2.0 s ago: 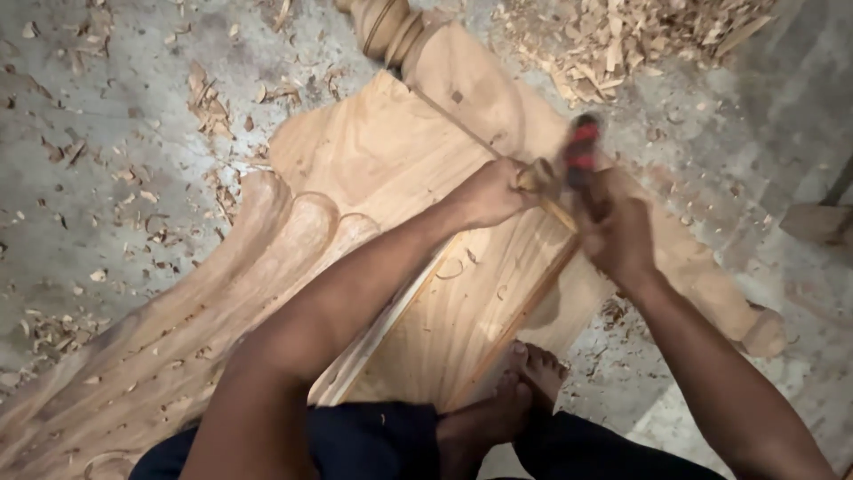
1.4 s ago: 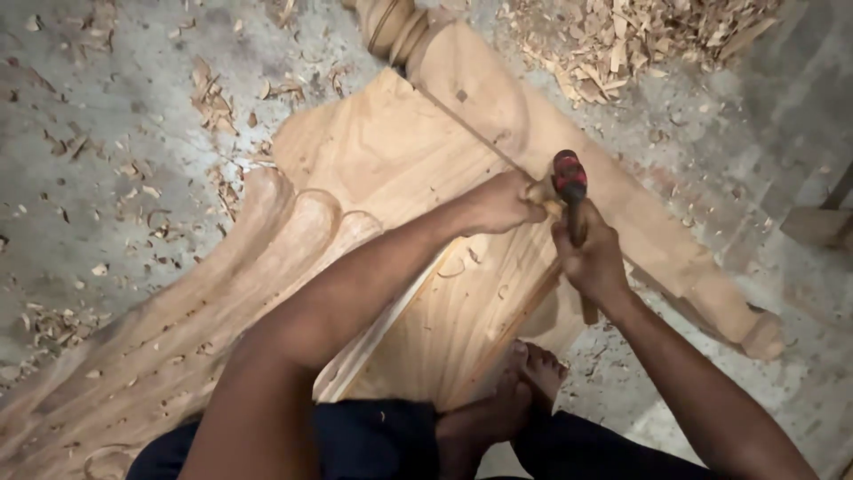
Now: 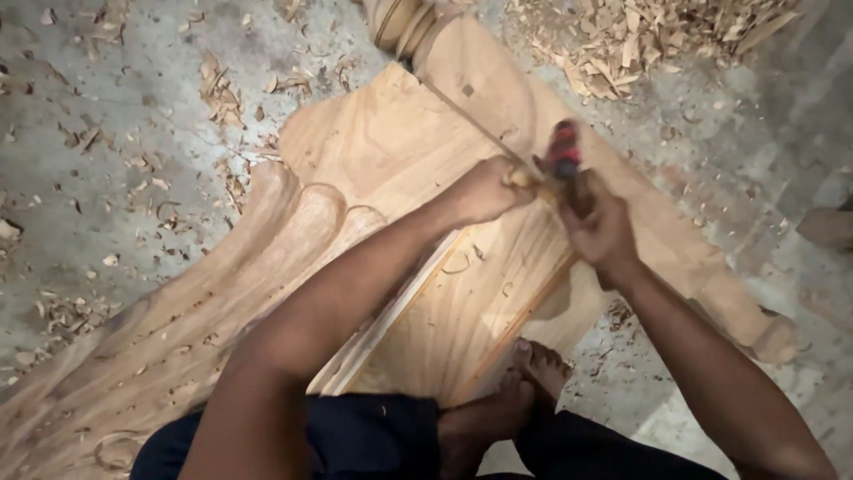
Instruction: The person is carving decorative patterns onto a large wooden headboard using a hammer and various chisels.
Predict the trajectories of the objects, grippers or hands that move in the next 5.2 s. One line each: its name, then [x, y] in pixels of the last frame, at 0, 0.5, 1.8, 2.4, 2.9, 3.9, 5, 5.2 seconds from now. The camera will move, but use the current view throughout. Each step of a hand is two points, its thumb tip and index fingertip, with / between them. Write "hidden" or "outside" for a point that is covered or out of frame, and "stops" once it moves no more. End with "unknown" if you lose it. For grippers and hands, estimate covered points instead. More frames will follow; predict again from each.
red and black hammer with wooden handle: [572, 177] [549, 169] [621, 263] [625, 358] [616, 351] [623, 352] [589, 194] [616, 167]
wooden-handled chisel: [517, 177] [506, 164] [559, 269] [532, 337] [529, 318] [538, 302] [533, 178] [520, 152]
left hand: [535, 195]/[533, 191] [522, 184]/[522, 182] [560, 300]/[533, 284] [528, 364]/[522, 336] [526, 356]/[523, 333] [524, 333]/[515, 316] [540, 200]/[521, 198] [535, 174]/[515, 181]
right hand: [561, 196]/[569, 186] [549, 182]/[562, 177] [588, 272]/[596, 271] [579, 339]/[588, 342] [575, 345]/[582, 339] [574, 331]/[580, 331] [583, 208]/[592, 204] [571, 187]/[584, 180]

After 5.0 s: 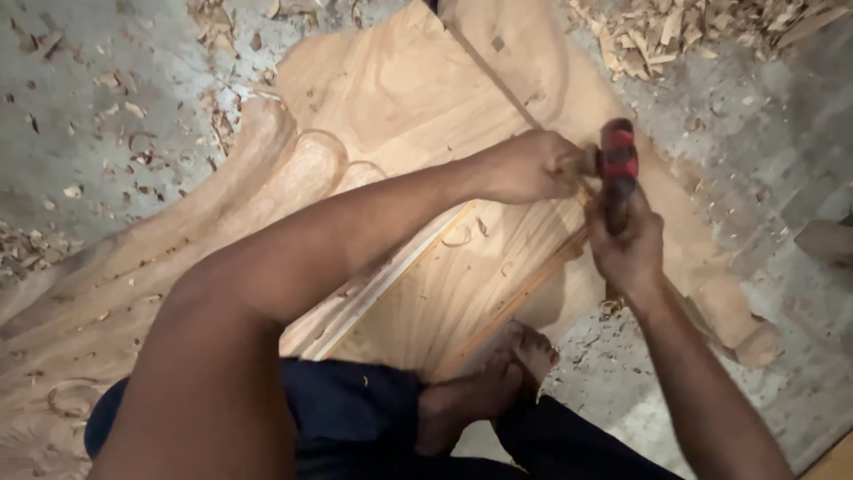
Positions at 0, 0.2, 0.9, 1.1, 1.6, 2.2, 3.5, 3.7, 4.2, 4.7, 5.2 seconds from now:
red and black hammer with wooden handle: [617, 187] [654, 161] [581, 87] [650, 40] [540, 49] [553, 20] [538, 92] [546, 99] [550, 110] [565, 151] [499, 242]
wooden-handled chisel: [565, 163] [556, 133] [526, 88] [517, 71] [480, 64] [463, 55] [491, 104] [498, 105] [506, 110] [484, 128] [123, 316]
left hand: [570, 187]/[549, 183] [569, 159]/[546, 164] [548, 97]/[536, 102] [534, 88]/[527, 90] [508, 68]/[510, 77] [478, 66]/[481, 65] [508, 118]/[499, 115] [513, 119]/[506, 115] [527, 121]/[518, 116] [489, 147]/[477, 141] [236, 311]/[218, 270]
right hand: [609, 201]/[619, 198] [602, 177]/[617, 171] [588, 111]/[601, 100] [594, 84]/[602, 70] [562, 79]/[563, 51] [540, 40]/[540, 15] [536, 114]/[549, 107] [539, 129]/[547, 118] [539, 140]/[552, 133] [546, 176]/[563, 173] [489, 267]/[494, 240]

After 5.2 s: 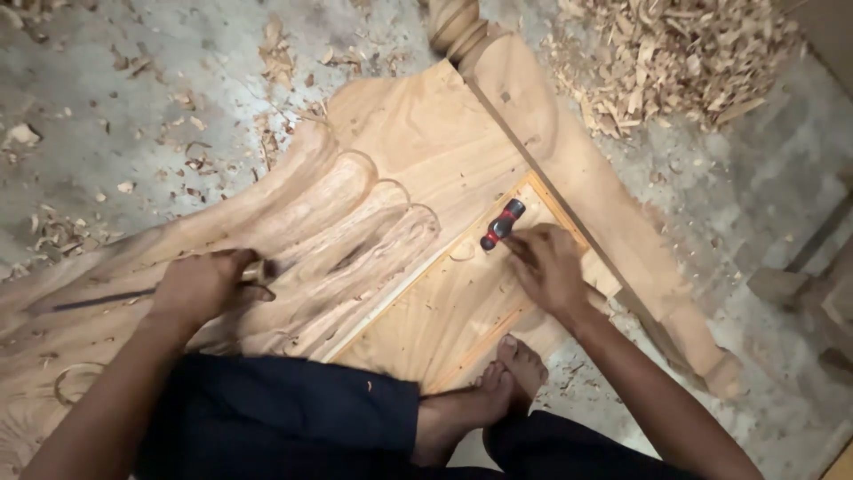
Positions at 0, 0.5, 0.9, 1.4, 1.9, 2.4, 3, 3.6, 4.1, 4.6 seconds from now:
red and black hammer with wooden handle: [516, 243] [530, 289] [530, 289] [517, 256] [520, 268] [515, 271] [553, 218] [419, 159] [255, 199] [182, 211]
wooden-handled chisel: [167, 289] [162, 261] [179, 265] [169, 271] [183, 257] [348, 166] [279, 175] [270, 215] [192, 258] hidden
left hand: [269, 298]/[255, 261] [263, 287]/[246, 243] [269, 296]/[254, 255] [258, 279]/[250, 251] [261, 262]/[266, 248] [377, 171]/[372, 151] [239, 143]/[238, 142] [218, 193]/[224, 208] [243, 215]/[243, 224] [249, 220]/[242, 198]
right hand: [505, 266]/[510, 244] outside outside [543, 300]/[533, 262] [518, 289]/[527, 270] [513, 287]/[520, 273] [532, 242]/[537, 220] [423, 191]/[419, 164] [306, 167]/[265, 169] [174, 191]/[155, 190]

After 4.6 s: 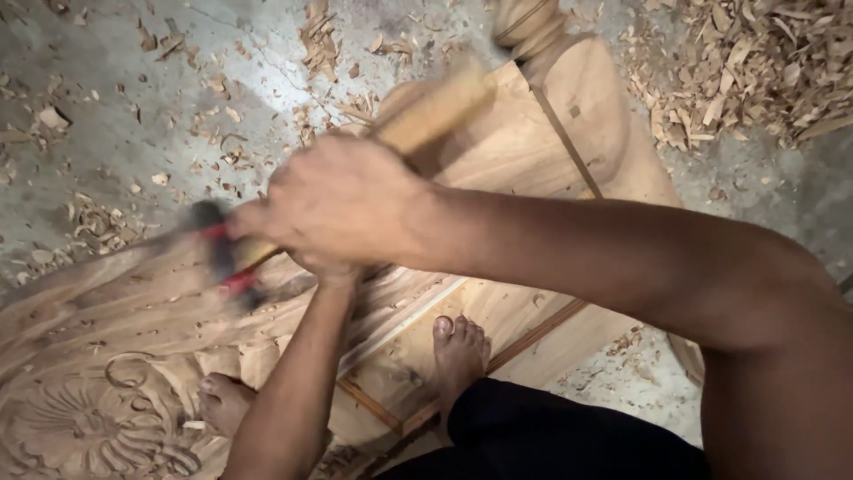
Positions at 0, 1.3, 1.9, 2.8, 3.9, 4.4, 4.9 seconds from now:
red and black hammer with wooden handle: [287, 233] [374, 58] [500, 26] [578, 62] [697, 128] [699, 166] [655, 206]
wooden-handled chisel: hidden [401, 158] [449, 132] [518, 90] [594, 135] [610, 169] [610, 184]
left hand: [325, 214]/[315, 186] [394, 101]/[390, 121] [481, 80]/[470, 90] [550, 86]/[546, 92] [604, 156]/[589, 161] [623, 188]/[623, 182] [617, 208]/[608, 202]
right hand: [276, 209]/[256, 207] [425, 80]/[405, 58] [531, 65]/[518, 33] [599, 85]/[597, 47] [655, 148]/[657, 148] [659, 184]/[668, 193] [656, 211]/[667, 205]

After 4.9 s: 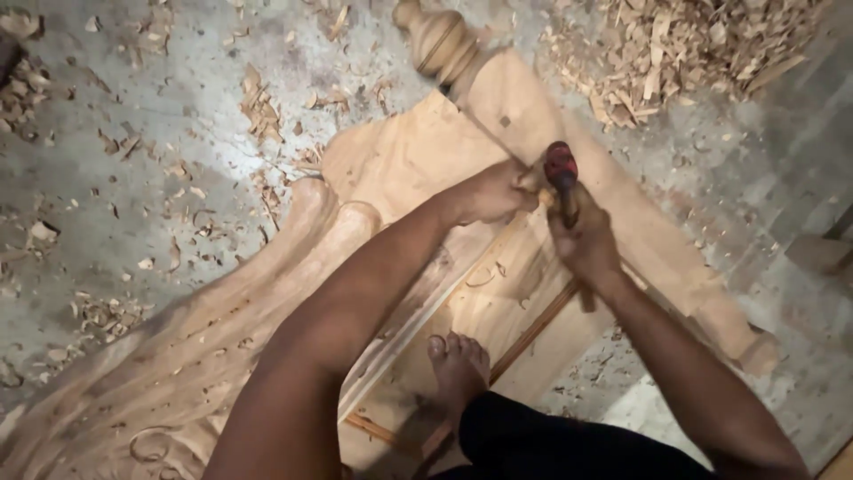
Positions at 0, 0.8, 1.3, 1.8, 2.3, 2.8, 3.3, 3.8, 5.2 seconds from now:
red and black hammer with wooden handle: [566, 195] [620, 159] [547, 172] [537, 170] [567, 191] [603, 253] [603, 263] [598, 275] [594, 228]
wooden-handled chisel: [525, 181] [518, 168] [503, 170] [498, 165] [486, 157] [556, 255] [555, 257] [554, 275] [536, 202]
left hand: [537, 203]/[528, 199] [524, 193]/[522, 192] [520, 188]/[514, 188] [510, 189]/[496, 193] [519, 177]/[514, 180] [558, 286]/[532, 273] [555, 292]/[530, 277] [553, 310]/[535, 296] [540, 232]/[520, 225]
right hand: [571, 199]/[580, 191] [577, 179]/[580, 188] [550, 180]/[554, 173] [538, 187]/[543, 168] [548, 201]/[558, 209] [578, 250]/[583, 255] [575, 260]/[583, 266] [575, 269]/[575, 279] [572, 227]/[580, 225]

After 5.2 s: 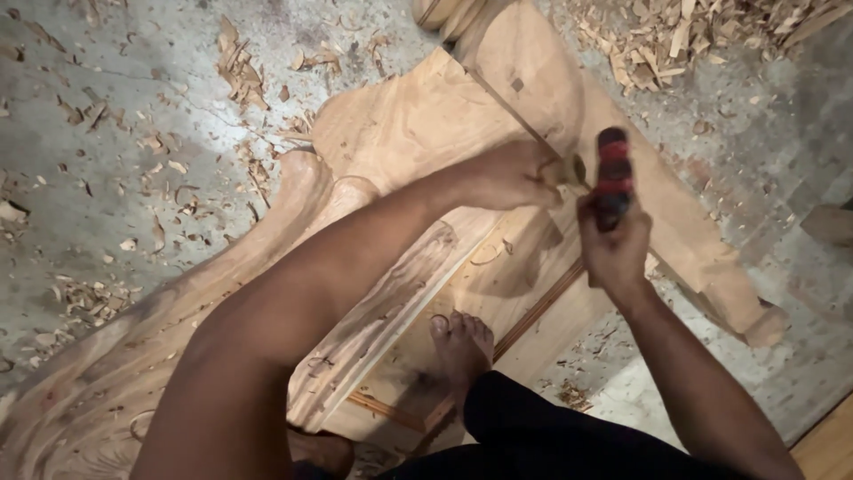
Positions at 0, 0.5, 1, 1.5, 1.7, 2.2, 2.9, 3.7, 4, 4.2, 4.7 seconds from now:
red and black hammer with wooden handle: [612, 200] [585, 134] [551, 99] [576, 40] [504, 54] [516, 23] [455, 63] [527, 75] [511, 94] [539, 96] [565, 172]
wooden-handled chisel: [550, 173] [519, 125] [501, 104] [450, 71] [432, 79] [408, 78] [410, 91] [446, 110] [457, 113] [471, 117] [466, 139]
left hand: [554, 207]/[532, 198] [539, 153]/[518, 156] [521, 120]/[499, 129] [479, 89]/[472, 98] [466, 86]/[455, 101] [433, 85]/[432, 92] [436, 96]/[432, 102] [470, 117]/[456, 126] [476, 125]/[473, 121] [486, 132]/[481, 127] [495, 165]/[474, 169]
right hand: [587, 199]/[596, 197] [576, 150]/[586, 146] [554, 117]/[564, 108] [541, 80]/[549, 77] [517, 85]/[513, 70] [481, 50]/[474, 18] [476, 79]/[472, 54] [499, 116]/[515, 107] [510, 130]/[519, 122] [515, 133]/[525, 121] [543, 183]/[550, 177]

